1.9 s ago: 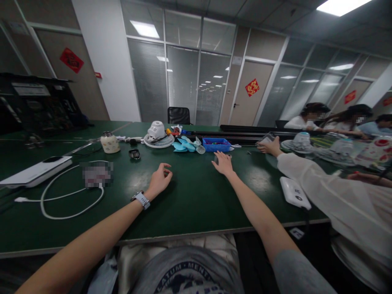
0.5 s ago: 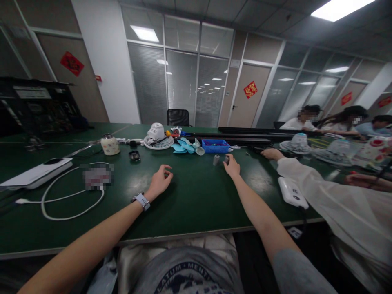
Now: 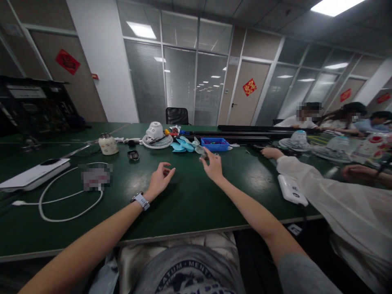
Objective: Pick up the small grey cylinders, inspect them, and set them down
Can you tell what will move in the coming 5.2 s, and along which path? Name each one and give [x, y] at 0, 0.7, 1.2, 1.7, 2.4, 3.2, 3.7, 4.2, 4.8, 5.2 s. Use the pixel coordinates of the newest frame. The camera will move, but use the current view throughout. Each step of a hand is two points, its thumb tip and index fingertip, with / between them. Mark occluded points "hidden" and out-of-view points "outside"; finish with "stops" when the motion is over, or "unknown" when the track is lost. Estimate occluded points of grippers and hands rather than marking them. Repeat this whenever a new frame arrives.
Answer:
small grey cylinder: [206, 158] [183, 177] [188, 172] [190, 171] [190, 171] [190, 172] [189, 173] [191, 170] [232, 155] [230, 160]
left hand: [174, 169]/[170, 166] [182, 176]/[178, 162] [176, 172]/[172, 165] [178, 180]/[176, 171] [171, 168]/[171, 169] [168, 168]/[169, 171] [166, 169]/[169, 169] [163, 174]/[168, 176] stops
right hand: [202, 159]/[204, 147] [180, 183]/[178, 165] [185, 178]/[188, 158] [187, 176]/[189, 161] [188, 176]/[189, 164] [188, 177]/[188, 166] [190, 181]/[188, 166] [187, 178]/[188, 168] [229, 156]/[234, 151] [227, 161]/[231, 156]

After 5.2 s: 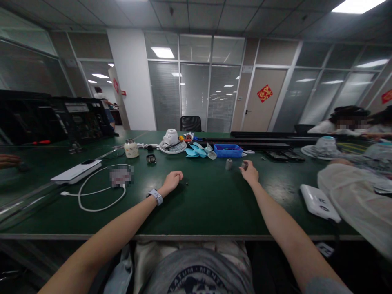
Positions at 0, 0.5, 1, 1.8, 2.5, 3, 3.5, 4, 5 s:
tiny dark metal insert: [187, 184] [187, 184] [187, 184] [186, 185] [245, 161] [243, 161] hidden hidden hidden
right hand: [241, 167]/[245, 162] [215, 169]/[213, 163] [191, 184]/[188, 182] [186, 186]/[185, 183] [247, 161]/[247, 161] [244, 161]/[245, 162] [241, 169]/[246, 160] stops

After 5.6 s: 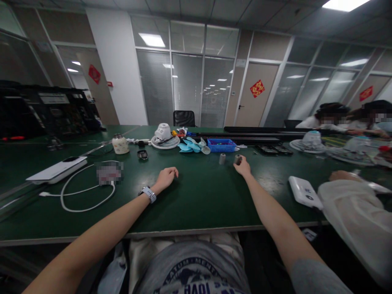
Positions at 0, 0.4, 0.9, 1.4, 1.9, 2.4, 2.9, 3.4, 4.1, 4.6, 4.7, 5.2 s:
small grey cylinder: [222, 159] [222, 159] [222, 159] [222, 158] [188, 173] [190, 174] [190, 175] [192, 176] [193, 176] [226, 160] stops
left hand: [173, 173]/[177, 177] [173, 173]/[177, 177] [173, 173]/[177, 177] [173, 173]/[177, 177] [174, 173]/[178, 177] [186, 173]/[189, 168] [189, 170]/[188, 169] [184, 180]/[183, 180] [181, 169]/[181, 174] [181, 169]/[182, 174] [181, 169]/[182, 175] [180, 169]/[180, 172]
right hand: [235, 164]/[239, 156] [234, 163]/[243, 154] [224, 161]/[229, 159] [219, 160]/[225, 159] [186, 179]/[191, 174] [186, 181]/[190, 175] [186, 183]/[187, 174] [188, 182]/[190, 173] [192, 183]/[190, 176] [222, 162]/[225, 162] [224, 162]/[227, 162] [202, 166]/[203, 158]

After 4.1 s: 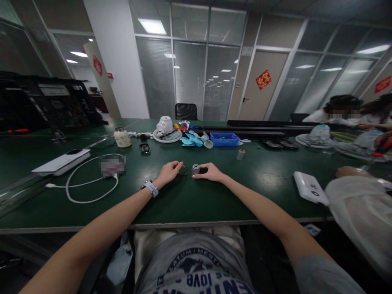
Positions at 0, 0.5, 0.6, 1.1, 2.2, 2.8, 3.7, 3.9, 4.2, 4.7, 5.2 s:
small grey cylinder: [241, 154] [241, 154] [241, 154] [241, 154] hidden hidden [241, 154] [248, 151] [231, 145] [193, 170] [194, 170]
small grey cylinder: [196, 170] [230, 154] stops
left hand: [183, 162]/[183, 167] [184, 163]/[184, 168] [184, 163]/[184, 169] [183, 163]/[182, 166] [183, 166]/[183, 167] [183, 166]/[183, 167] [183, 166]/[184, 167] [183, 166]/[183, 167] [183, 166]/[183, 166] [190, 167]/[189, 159] [192, 165]/[189, 161]
right hand: [194, 177]/[193, 170] [225, 156]/[228, 156] [227, 156]/[230, 156] [205, 161]/[205, 152] [223, 152]/[226, 144] [226, 154]/[229, 147] [239, 156]/[241, 149] [246, 152]/[250, 146] [228, 148]/[231, 137] [191, 177]/[190, 156] [190, 178]/[189, 162]

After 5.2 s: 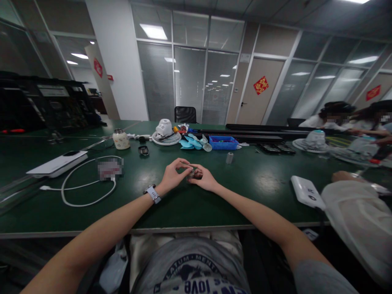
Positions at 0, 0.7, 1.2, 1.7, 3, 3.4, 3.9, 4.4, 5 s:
small grey cylinder: [194, 173] [198, 170] [198, 169] [196, 172] [240, 150] [242, 158] stops
tiny dark metal insert: hidden hidden [183, 176] [183, 176] [183, 176] [183, 176] hidden hidden [242, 153]
left hand: [191, 168]/[188, 164] [184, 171]/[181, 166] [173, 170]/[178, 168] [173, 172]/[179, 171] [174, 173]/[180, 173] [174, 173]/[180, 172] [173, 172]/[178, 170] [173, 173]/[179, 171] [174, 173]/[179, 173]
right hand: [189, 181]/[189, 166] [193, 177]/[195, 166] [193, 176]/[194, 167] [194, 166]/[193, 171] [237, 151]/[241, 147] [239, 158]/[246, 153] [180, 185]/[178, 175] [216, 154]/[212, 152] [244, 155]/[241, 150]

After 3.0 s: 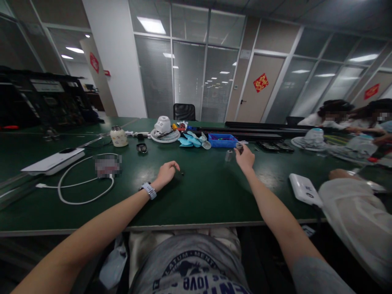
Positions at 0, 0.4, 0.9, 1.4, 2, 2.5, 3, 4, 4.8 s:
small grey cylinder: [239, 148] [241, 155] stops
small grey cylinder: [228, 155] [228, 155] [228, 155] [228, 155] [228, 155] [228, 155] [228, 155] [190, 167] [189, 170]
tiny dark metal insert: [182, 173] [182, 173] hidden hidden [241, 151] hidden hidden hidden hidden
left hand: [173, 171]/[178, 170] [173, 171]/[178, 170] [171, 170]/[177, 167] [172, 170]/[178, 169] [173, 171]/[178, 170] [173, 170]/[179, 171] [173, 171]/[179, 171] [192, 167]/[193, 160] [184, 175]/[183, 168]
right hand: [236, 149]/[240, 145] [238, 155]/[245, 150] [179, 182]/[176, 172] [215, 152]/[211, 149] [243, 152]/[240, 148] [243, 152]/[239, 148] [227, 153]/[232, 153] [188, 173]/[190, 169] [187, 176]/[190, 169]

